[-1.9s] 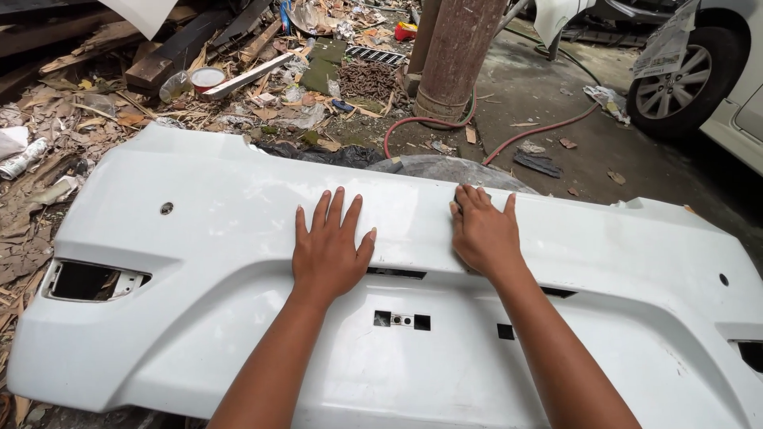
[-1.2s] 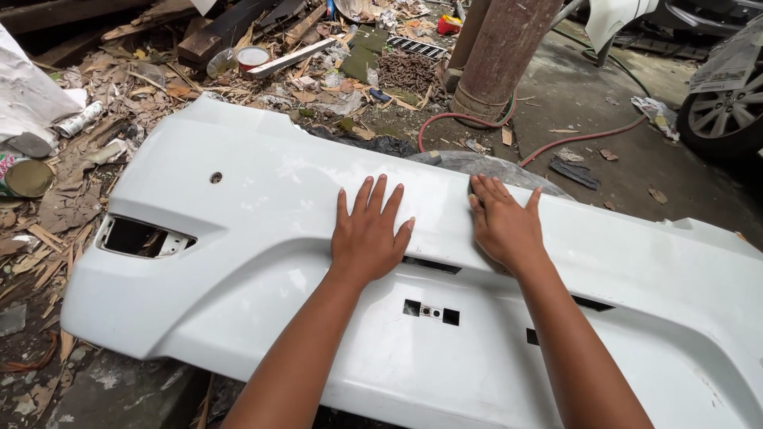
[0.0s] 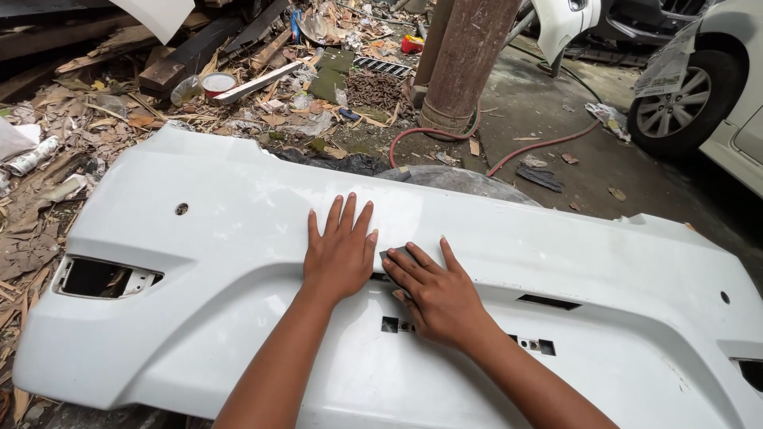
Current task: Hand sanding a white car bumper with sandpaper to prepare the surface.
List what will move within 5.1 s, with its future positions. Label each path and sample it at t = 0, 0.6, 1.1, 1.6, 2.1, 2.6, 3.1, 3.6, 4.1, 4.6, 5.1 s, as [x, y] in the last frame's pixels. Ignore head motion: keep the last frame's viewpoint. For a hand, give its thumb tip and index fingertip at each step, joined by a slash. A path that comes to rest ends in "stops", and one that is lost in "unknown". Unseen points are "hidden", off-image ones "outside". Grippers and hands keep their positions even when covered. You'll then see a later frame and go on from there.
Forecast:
folded dark gray sandpaper: [398, 260] [413, 252] [443, 196] [428, 197] [430, 198] [422, 196] [406, 187] [404, 173] [407, 180] [406, 214] [406, 200]
right hand: [395, 293]/[383, 262] [405, 278]/[397, 251] [430, 206]/[431, 190] [418, 212]/[415, 192] [416, 207]/[415, 191] [410, 204]/[409, 189] [391, 191]/[409, 182] [390, 166]/[411, 184] [397, 177]/[410, 182] [396, 228]/[398, 204] [400, 209]/[400, 184]

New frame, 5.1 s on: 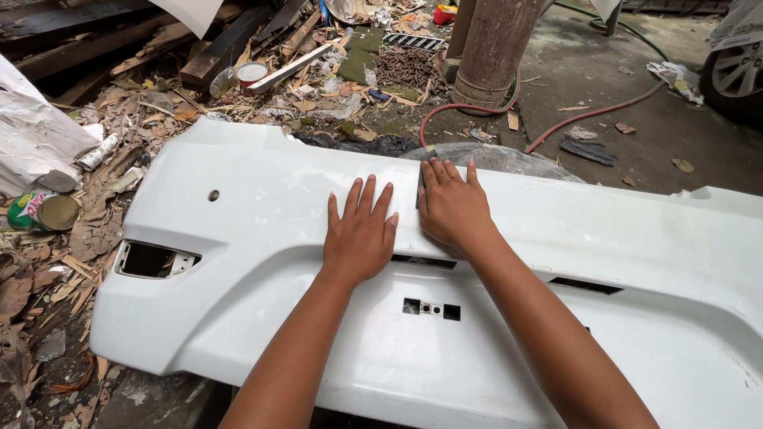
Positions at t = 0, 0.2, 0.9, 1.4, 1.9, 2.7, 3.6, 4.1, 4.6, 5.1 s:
folded dark gray sandpaper: [429, 181] [440, 189] [456, 177] [448, 175] [440, 177] [447, 191] [398, 243] [403, 255] [419, 262] [418, 274]
left hand: [394, 214]/[390, 188] [394, 216]/[391, 189] [394, 214]/[390, 187] [394, 215]/[391, 188] [395, 216]/[391, 189] [395, 218]/[391, 190] [376, 242]/[359, 216] [379, 244]/[369, 222] [408, 264]/[392, 237] [411, 272]/[402, 244]
right hand: [423, 191]/[423, 165] [433, 207]/[434, 179] [440, 184]/[451, 167] [439, 188]/[440, 169] [431, 190]/[426, 172] [439, 198]/[437, 186] [413, 239]/[405, 242] [413, 263]/[418, 266] [434, 255]/[439, 268] [445, 246]/[453, 238]

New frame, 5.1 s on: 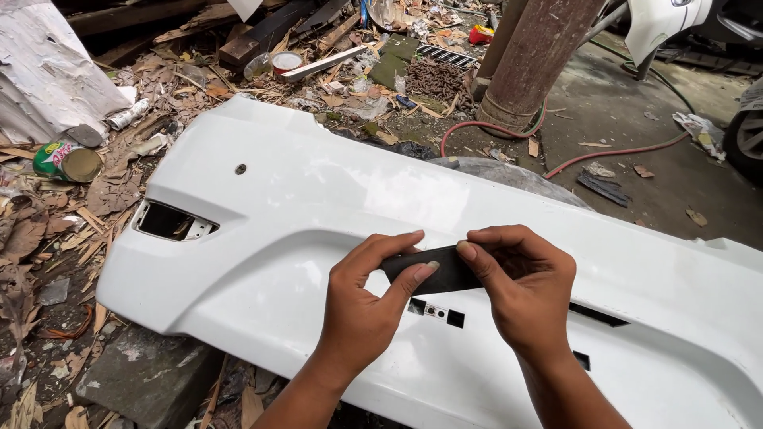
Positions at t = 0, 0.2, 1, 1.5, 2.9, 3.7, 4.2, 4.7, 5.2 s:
folded dark gray sandpaper: [434, 271] [437, 265] [448, 272] [457, 273] [449, 276] [456, 230] [448, 243] [463, 203] [459, 187]
left hand: [429, 266]/[424, 238] [410, 266]/[401, 239] [410, 278]/[415, 246] [402, 269]/[409, 248] [421, 264]/[412, 263] [418, 240]/[407, 203] [428, 237]/[415, 208] [427, 229]/[417, 197] [427, 241]/[420, 211]
right hand: [463, 247]/[471, 241] [468, 243]/[479, 233] [487, 236]/[505, 241] [538, 248]/[546, 255] [487, 266]/[495, 278] [499, 265]/[498, 245] [503, 293]/[506, 249] [486, 229]/[468, 201] [453, 202]/[456, 185]

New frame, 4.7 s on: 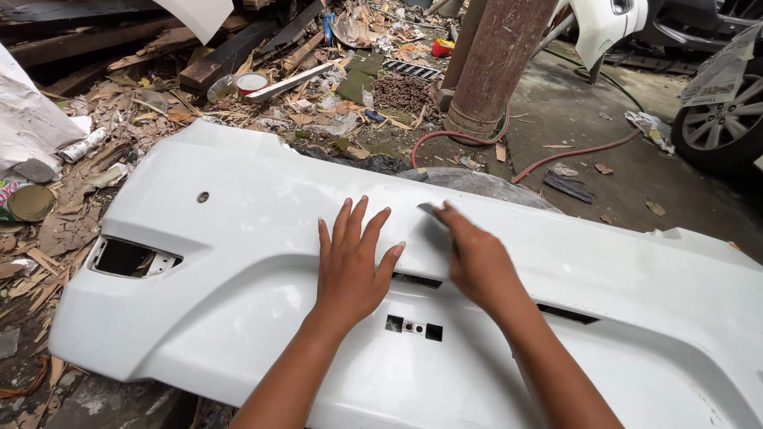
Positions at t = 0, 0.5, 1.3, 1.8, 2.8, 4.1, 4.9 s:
folded dark gray sandpaper: [433, 214] [428, 198] [454, 203] [440, 191] [396, 256] [425, 196] [469, 217]
left hand: [398, 244]/[386, 212] [400, 256]/[391, 226] [405, 264]/[391, 227] [409, 286]/[392, 227] [362, 279]/[379, 220] [372, 281]/[384, 228] [384, 283]/[383, 228]
right hand: [457, 239]/[437, 212] [424, 214]/[426, 196] [441, 209]/[447, 194] [432, 199]/[436, 183] [395, 278]/[392, 252] [420, 206]/[418, 188] [469, 223]/[470, 205]

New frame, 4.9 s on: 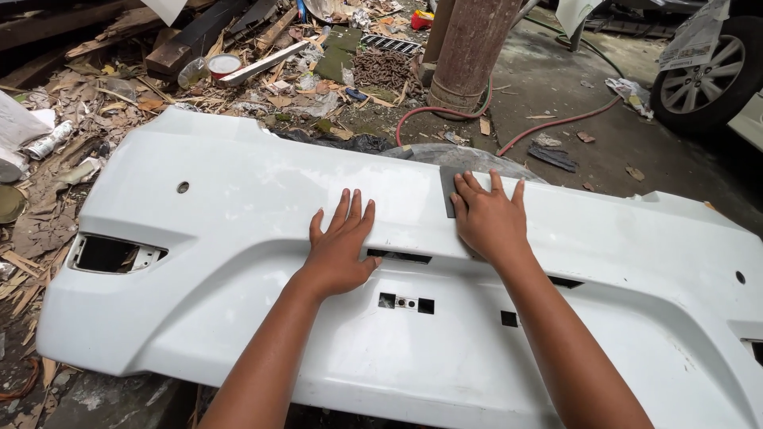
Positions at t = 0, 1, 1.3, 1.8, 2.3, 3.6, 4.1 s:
folded dark gray sandpaper: [457, 191] [383, 230] [438, 242] [440, 237] [444, 232] [484, 186] [439, 181]
left hand: [376, 260]/[372, 206] [354, 267]/[363, 197] [348, 267]/[368, 203] [343, 269]/[370, 206] [338, 268]/[372, 205] [355, 266]/[375, 206] [361, 267]/[380, 206]
right hand: [457, 197]/[457, 179] [388, 267]/[374, 233] [426, 280]/[431, 243] [408, 284]/[433, 236] [405, 281]/[433, 229] [453, 192]/[475, 179] [395, 198]/[428, 177]

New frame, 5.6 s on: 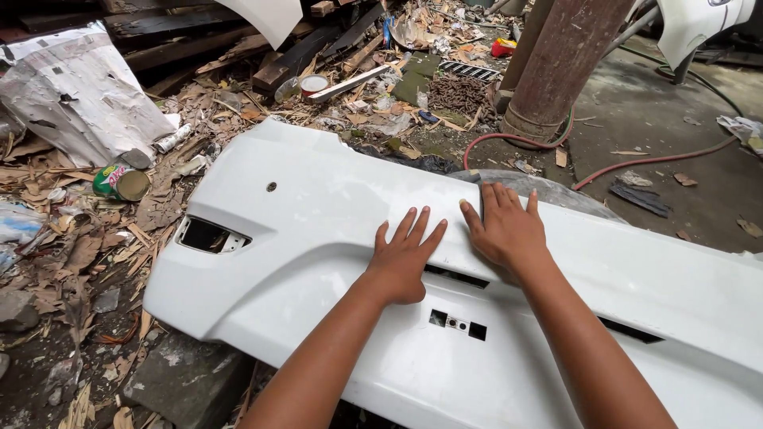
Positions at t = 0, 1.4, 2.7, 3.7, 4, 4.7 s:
folded dark gray sandpaper: [494, 194] [454, 253] [453, 252] [496, 200] [467, 248] [483, 219]
right hand: [464, 202]/[484, 186] [452, 287]/[438, 255] [442, 294]/[441, 258] [465, 213]/[485, 196] [431, 278]/[455, 247] [469, 235]/[475, 214]

